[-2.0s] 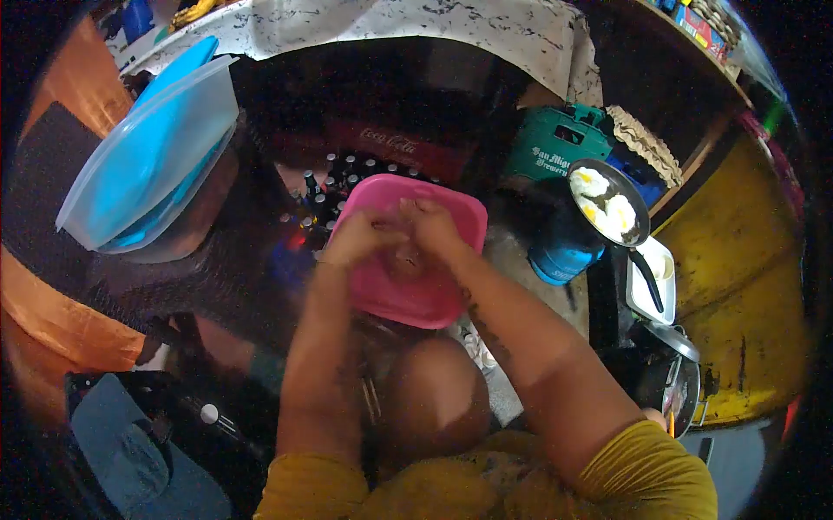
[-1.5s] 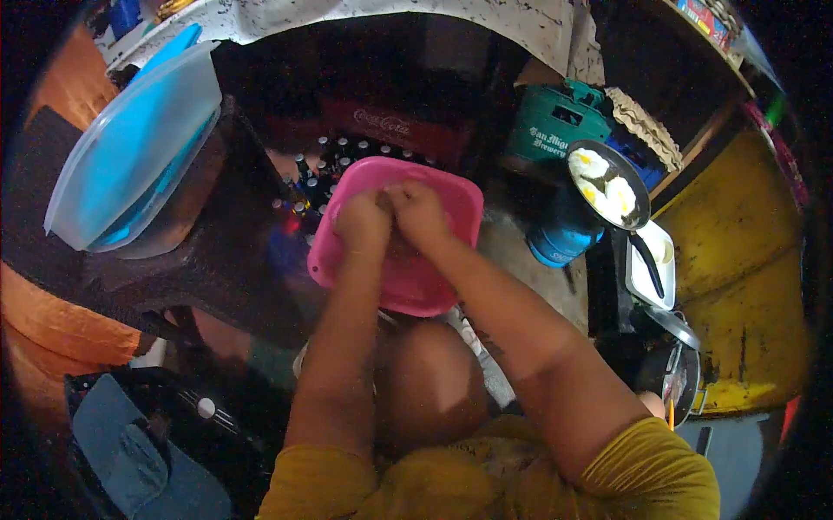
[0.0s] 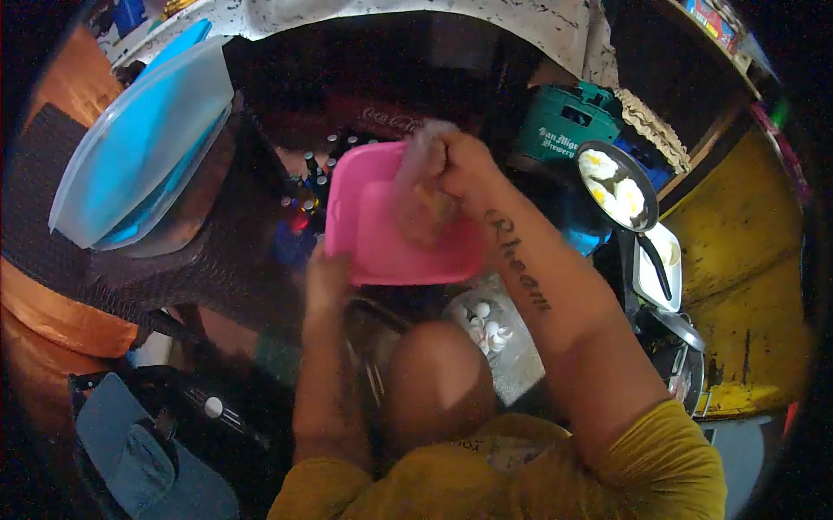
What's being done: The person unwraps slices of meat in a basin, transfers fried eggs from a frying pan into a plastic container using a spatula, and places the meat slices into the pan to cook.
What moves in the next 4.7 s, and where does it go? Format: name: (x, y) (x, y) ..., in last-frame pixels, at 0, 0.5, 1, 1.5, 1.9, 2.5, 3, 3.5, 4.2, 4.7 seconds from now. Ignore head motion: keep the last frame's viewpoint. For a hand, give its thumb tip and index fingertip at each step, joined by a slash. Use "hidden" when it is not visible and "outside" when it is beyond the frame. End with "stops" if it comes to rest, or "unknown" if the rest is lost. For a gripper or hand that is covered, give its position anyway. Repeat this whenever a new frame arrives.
pink plastic basin: (401, 217) (388, 209) (385, 205) (385, 205) (385, 205) (374, 235) (369, 234) (383, 224) (550, 297) (591, 324)
clear plastic wrapper: (422, 179) (389, 198) (386, 202) (392, 170) (394, 175) (427, 185) (492, 317) hidden hidden hidden
stack of pink meat slices: (424, 218) (388, 226) (394, 232) (385, 222) (381, 245) (387, 254) (387, 254) (387, 254) (534, 316) (582, 343)
left hand: (348, 251)/(348, 239) (341, 254)/(338, 244) (359, 199)/(355, 191) (335, 172)/(340, 172) (403, 135)/(406, 125) (341, 286)/(352, 276) (349, 275)/(362, 273) (366, 281)/(358, 260) (514, 356)/(496, 317) (565, 376)/(558, 332)
right hand: (430, 133)/(423, 139) (410, 163)/(401, 164) (407, 204)/(408, 185) (429, 150)/(424, 147) (396, 151)/(387, 118) (441, 186)/(434, 179) (500, 319)/(501, 311) (453, 254)/(452, 231) (578, 314)/(583, 294) (624, 333)/(631, 321)

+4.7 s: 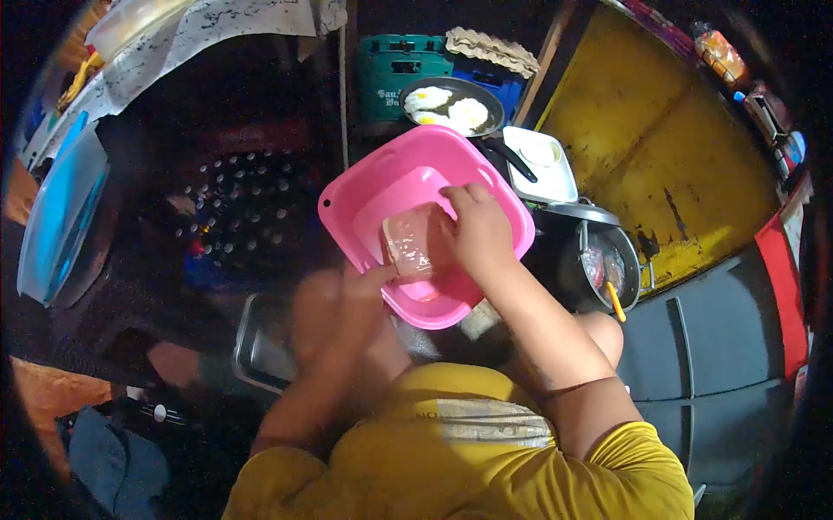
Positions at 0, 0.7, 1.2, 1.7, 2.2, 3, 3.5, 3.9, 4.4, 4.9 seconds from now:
pink plastic basin: (424, 224) (431, 228) (432, 233) stops
stack of pink meat slices: (416, 242) (419, 241) (428, 249) (423, 254) (426, 253) stops
left hand: (393, 272)/(380, 237) (404, 264)/(402, 246) (410, 270)/(392, 233) (412, 269)/(399, 233) (405, 262)/(397, 239) (406, 269)/(401, 239) (408, 264)/(405, 240) (410, 265)/(402, 233) (404, 263)/(401, 247) (404, 268)/(396, 240)
right hand: (443, 212)/(446, 198) (420, 268)/(423, 259) (482, 174)/(475, 181) (435, 236)/(435, 220) (451, 203)/(459, 180) (436, 221)/(435, 215) (437, 228)/(429, 219) (437, 216)/(434, 208) (463, 182)/(470, 165) (448, 228)/(442, 207)

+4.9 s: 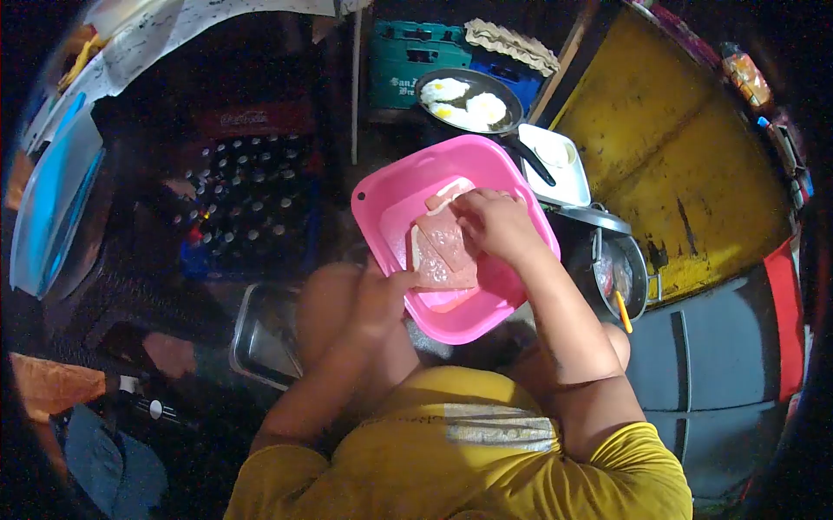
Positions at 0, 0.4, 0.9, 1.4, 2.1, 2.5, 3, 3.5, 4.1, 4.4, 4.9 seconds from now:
pink plastic basin: (452, 237) (455, 241) (459, 244) (461, 245) (459, 245) (451, 238) (455, 241) (452, 240) (446, 235) (422, 226) (243, 185)
stack of pink meat slices: (444, 257) (440, 267) (441, 266) (441, 264) (441, 265) (442, 260) (442, 264) (437, 262) (436, 259) (423, 251) (255, 179)
left hand: (420, 272)/(413, 240) (428, 273)/(425, 244) (424, 274)/(421, 240) (427, 273)/(421, 245) (422, 274)/(416, 245) (421, 268)/(415, 240) (421, 271)/(415, 245) (413, 273)/(408, 245) (410, 270)/(404, 238) (372, 267)/(378, 247) (229, 218)/(227, 204)
right hand: (465, 229)/(461, 207) (433, 246)/(419, 232) (441, 243)/(435, 228) (449, 248)/(441, 228) (448, 241)/(444, 232) (469, 244)/(462, 225) (442, 249)/(438, 225) (438, 241)/(435, 228) (450, 253)/(452, 245) (483, 174)/(490, 156) (481, 226)/(484, 211)

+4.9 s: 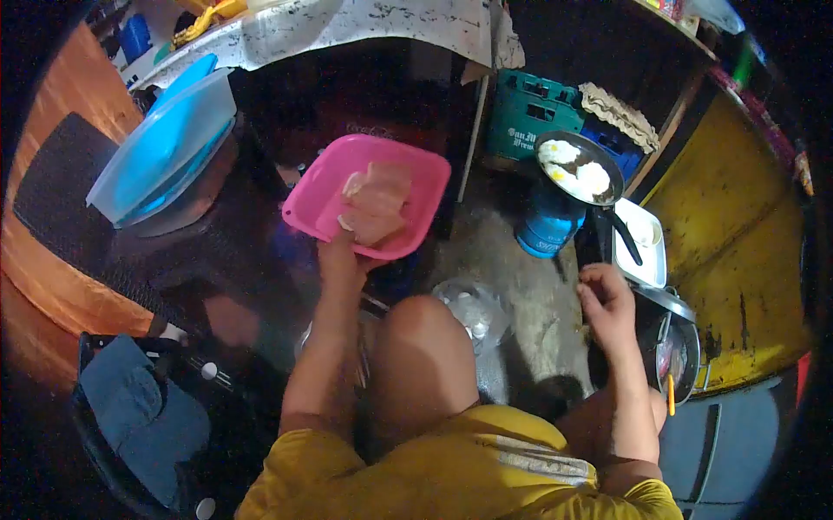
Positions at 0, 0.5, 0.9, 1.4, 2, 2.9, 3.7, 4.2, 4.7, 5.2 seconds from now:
pink plastic basin: (368, 196) (370, 176) (369, 176) (369, 176) (369, 176) (369, 176) (369, 176) (357, 175) stops
dark bottle with white cap: hidden hidden hidden hidden hidden (291, 248) (308, 230) stops
dark bottle with white cap: hidden hidden hidden hidden hidden hidden hidden (427, 188) (406, 228) (386, 230)
left hand: (354, 224)/(351, 210) (348, 199)/(357, 200) (345, 260)/(340, 258) (349, 233)/(336, 224) (350, 220)/(354, 227) (303, 236)/(289, 233) (311, 218)/(299, 223) (348, 195)/(353, 187) (345, 197)/(352, 191) (345, 201)/(349, 192)
right hand: (582, 292)/(587, 279) (537, 320)/(540, 305) (525, 323)/(527, 306) (527, 323)/(528, 307) (438, 249)/(444, 241) (414, 218)/(418, 213) (398, 205)/(400, 200) (414, 192)/(422, 189) (396, 233)/(403, 223) (376, 238)/(384, 224)

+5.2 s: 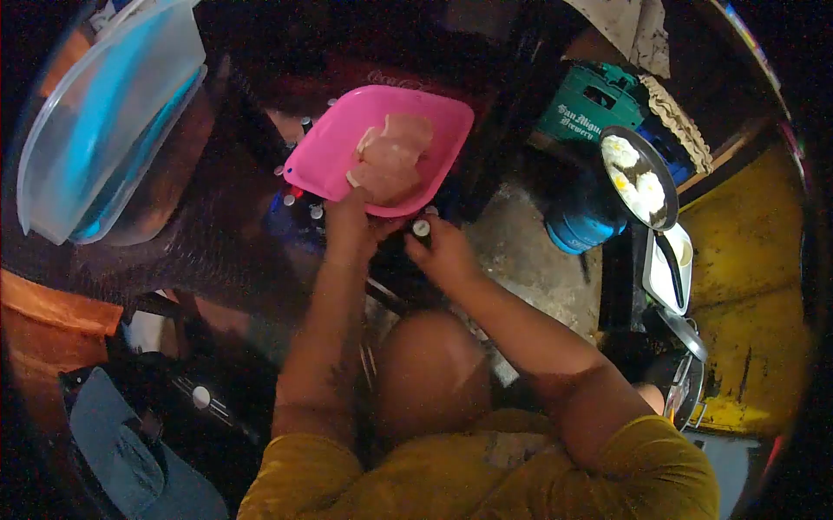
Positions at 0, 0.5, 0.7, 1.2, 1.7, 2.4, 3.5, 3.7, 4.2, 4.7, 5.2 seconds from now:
pink plastic basin: (380, 149) (396, 163) (405, 165) stops
dark bottle with white cap: (422, 230) (424, 248) hidden hidden hidden hidden hidden hidden hidden hidden hidden
metal spatula: hidden hidden hidden hidden hidden hidden hidden (428, 454) (369, 335) (444, 327) (641, 287)
left hand: (369, 188)/(374, 173) (398, 210)/(378, 194) (412, 210)/(381, 197) (373, 265)/(349, 252) unknown
right hand: (408, 240)/(418, 221) (411, 252)/(419, 233) (422, 253)/(427, 235) (563, 306)/(573, 309) (572, 368)/(576, 343) (631, 386)/(640, 349) (721, 393)/(715, 368) (713, 391)/(713, 363) (713, 409)/(711, 390) (716, 416)/(722, 385) (719, 409)/(726, 375)

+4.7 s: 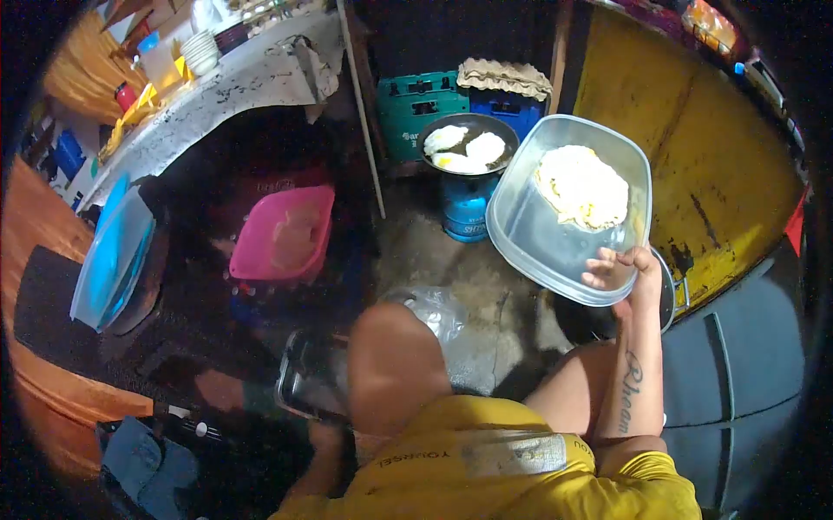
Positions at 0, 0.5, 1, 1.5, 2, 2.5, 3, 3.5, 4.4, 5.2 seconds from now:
clear plastic container of fried eggs: (570, 208) (560, 211) (554, 209) (546, 210) (547, 209) (541, 201) (537, 201) stops
metal spatula: (325, 317) (346, 206) (449, 134) (469, 131) (474, 129) (481, 117) (488, 97) (484, 135) (620, 170) (655, 150)
fried egg: (445, 138) (445, 138) (445, 138) (443, 130) (458, 121) (466, 109) (477, 83) (482, 119) (570, 182) (580, 188)
left hand: (338, 415)/(334, 414) (329, 261)/(318, 234) (395, 148)/(394, 147) (408, 151)/(406, 150) (436, 145)/(429, 148) (426, 140)/(424, 131) (419, 117)/(418, 108) (418, 150)/(419, 140) (514, 160)/(512, 150) (471, 137)/(481, 117)
right hand: (624, 256)/(620, 228) (618, 247)/(618, 216) (614, 246)/(617, 213) (610, 244)/(613, 211) (610, 244)/(615, 207) (598, 234)/(603, 202) (595, 237)/(604, 200) (592, 235)/(602, 197) (584, 235)/(594, 202) (594, 235)/(603, 204)

